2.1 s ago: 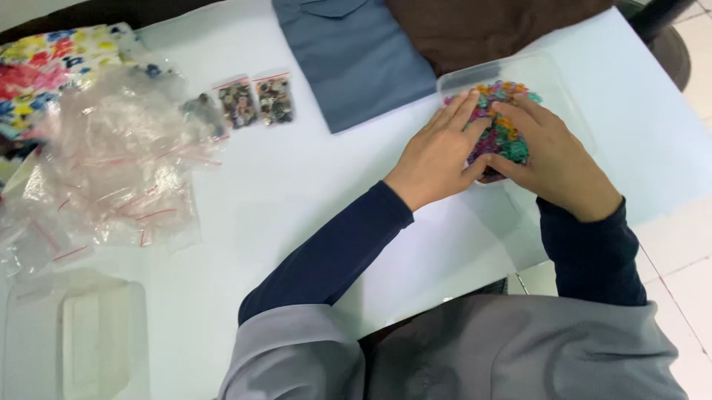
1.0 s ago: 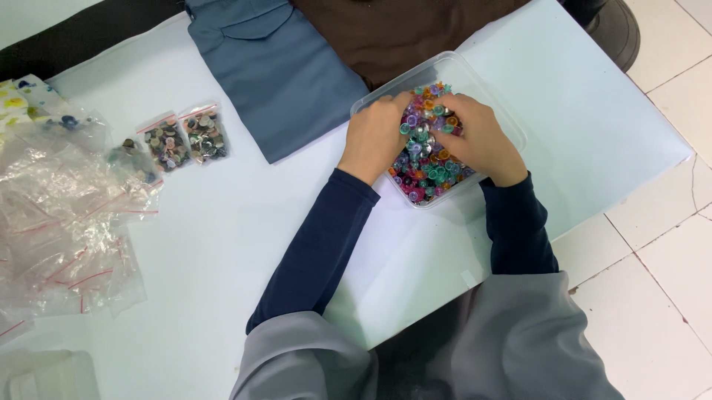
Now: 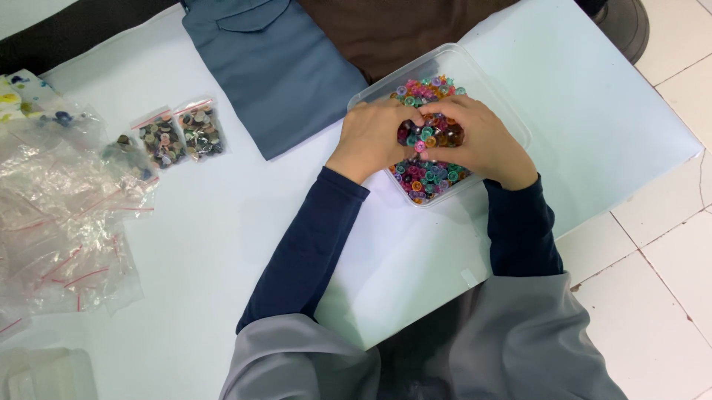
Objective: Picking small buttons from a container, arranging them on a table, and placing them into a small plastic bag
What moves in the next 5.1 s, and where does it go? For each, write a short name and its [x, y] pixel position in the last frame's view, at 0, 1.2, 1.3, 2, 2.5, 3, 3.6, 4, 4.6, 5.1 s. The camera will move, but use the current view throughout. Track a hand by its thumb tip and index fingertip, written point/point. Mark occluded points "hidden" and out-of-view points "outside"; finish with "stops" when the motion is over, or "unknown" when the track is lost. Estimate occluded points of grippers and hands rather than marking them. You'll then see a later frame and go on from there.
small teal button: hidden hidden hidden hidden hidden [361, 135] [257, 210] [263, 211] stops
small teal button: hidden hidden hidden hidden hidden hidden [292, 206] [295, 191] stops
left hand: [413, 153]/[416, 123] [410, 118]/[415, 111] [409, 116]/[413, 109] [411, 154]/[409, 141] [410, 135]/[406, 130] [372, 141]/[369, 129] [266, 210]/[259, 203] stops
right hand: [417, 157]/[423, 109] [445, 111]/[438, 100] [444, 112]/[438, 100] [425, 145]/[418, 126] [431, 128]/[435, 125] [431, 110]/[435, 119] [292, 212]/[285, 205] [298, 200]/[287, 193] stops

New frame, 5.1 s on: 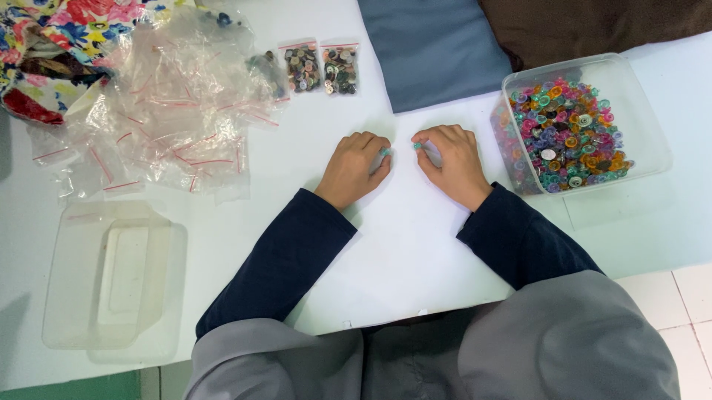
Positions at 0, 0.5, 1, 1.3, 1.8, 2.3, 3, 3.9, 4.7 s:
small teal button: hidden hidden hidden hidden hidden hidden [567, 106] [405, 138] [363, 159]
left hand: [387, 158]/[388, 146] [451, 139]/[453, 119] [515, 137]/[522, 107] [511, 126]/[517, 114] [548, 104]/[553, 99] [550, 97]/[540, 106] [556, 105]/[548, 100] [343, 158]/[347, 130] [336, 169]/[338, 162]
right hand: [420, 154]/[415, 143] [476, 152]/[468, 139] [529, 139]/[539, 90] [548, 119]/[542, 92] [573, 100]/[570, 80] [568, 109]/[574, 97] [566, 106]/[564, 97] [408, 144]/[400, 133] [361, 164]/[356, 156]

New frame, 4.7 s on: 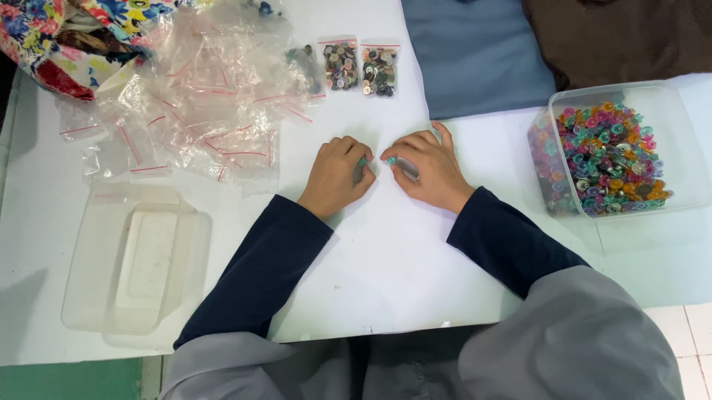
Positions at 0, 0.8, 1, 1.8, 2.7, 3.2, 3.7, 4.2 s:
left hand: [365, 169]/[368, 162] [362, 170]/[364, 160] [362, 170]/[364, 159] [365, 173]/[367, 156] [558, 165]/[565, 128] [602, 138]/[599, 125] [617, 123]/[626, 113] [604, 115]/[617, 96]
right hand: [391, 166]/[387, 157] [408, 167]/[405, 149] [416, 165]/[414, 151] [436, 161]/[432, 144] [575, 169]/[589, 121] [616, 144]/[623, 112] [631, 137]/[628, 115] [639, 129]/[638, 125]

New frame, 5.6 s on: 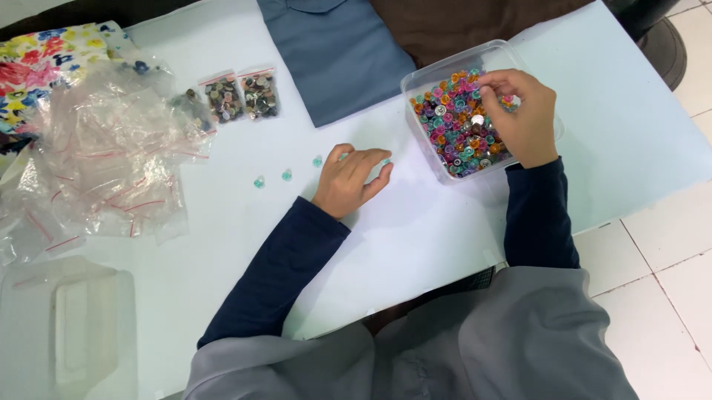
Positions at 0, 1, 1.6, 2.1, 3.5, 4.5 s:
small teal button: [386, 162] [320, 179] [322, 171] stops
left hand: [388, 164]/[389, 155] [320, 182]/[309, 151] [322, 172]/[318, 156] [324, 175]/[320, 155] [439, 121]/[448, 115] [453, 106]/[454, 100]
right hand: [483, 88]/[478, 82] [340, 169]/[333, 154] [340, 161]/[335, 152] [347, 169]/[333, 155] [477, 124]/[469, 96] [480, 100]/[474, 91]

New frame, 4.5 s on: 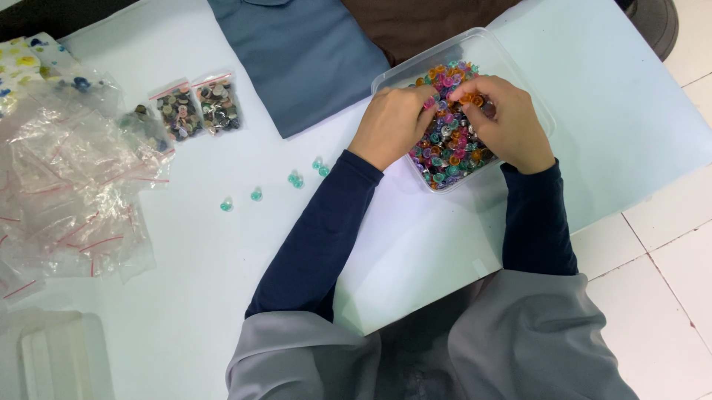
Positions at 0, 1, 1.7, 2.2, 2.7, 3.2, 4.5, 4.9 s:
small teal button: hidden hidden [234, 213] [231, 214] [249, 207] stops
left hand: [431, 109]/[431, 102] [333, 123]/[343, 117] [232, 222]/[225, 213] [229, 229]/[223, 197] [242, 219]/[245, 202] [242, 219]/[244, 202] [242, 219]/[239, 199] [242, 221]/[232, 199]
right hand: [460, 102]/[452, 92] [450, 130]/[443, 114] [259, 210]/[260, 203] [256, 214]/[237, 202] [265, 200]/[255, 193] [266, 201]/[260, 194] stops

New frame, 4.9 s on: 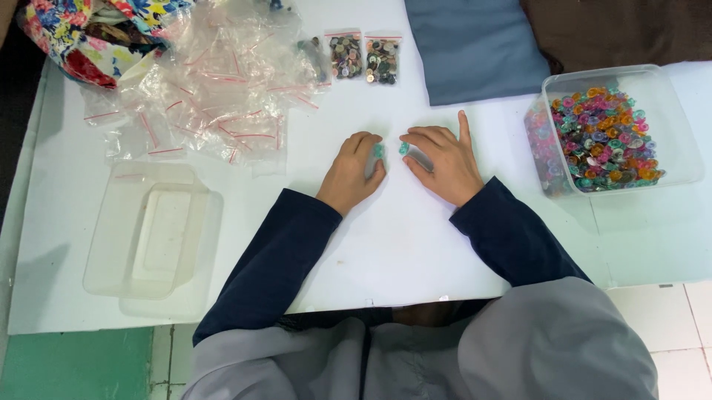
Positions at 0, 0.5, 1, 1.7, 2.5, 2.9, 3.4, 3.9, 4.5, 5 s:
small teal button: hidden hidden hidden hidden hidden hidden [626, 111] [417, 135] [351, 156] hidden
small teal button: hidden hidden hidden hidden hidden hidden hidden [481, 129] [393, 148] [346, 158]
left hand: [378, 161]/[379, 138] [523, 130]/[535, 101] [561, 180]/[574, 124] [617, 102]/[615, 105] [571, 149]/[579, 140] [572, 146]/[567, 141] [634, 123]/[607, 120] [420, 138]/[426, 123] [351, 161]/[349, 155] [338, 164]/[332, 150]
right hand: [405, 156]/[403, 139] [571, 117]/[569, 94] [574, 175]/[589, 122] [635, 126]/[625, 109] [582, 164]/[589, 146] [589, 155]/[588, 142] [633, 122]/[624, 118] [485, 132]/[477, 122] [359, 152]/[358, 148] [351, 153]/[341, 140]

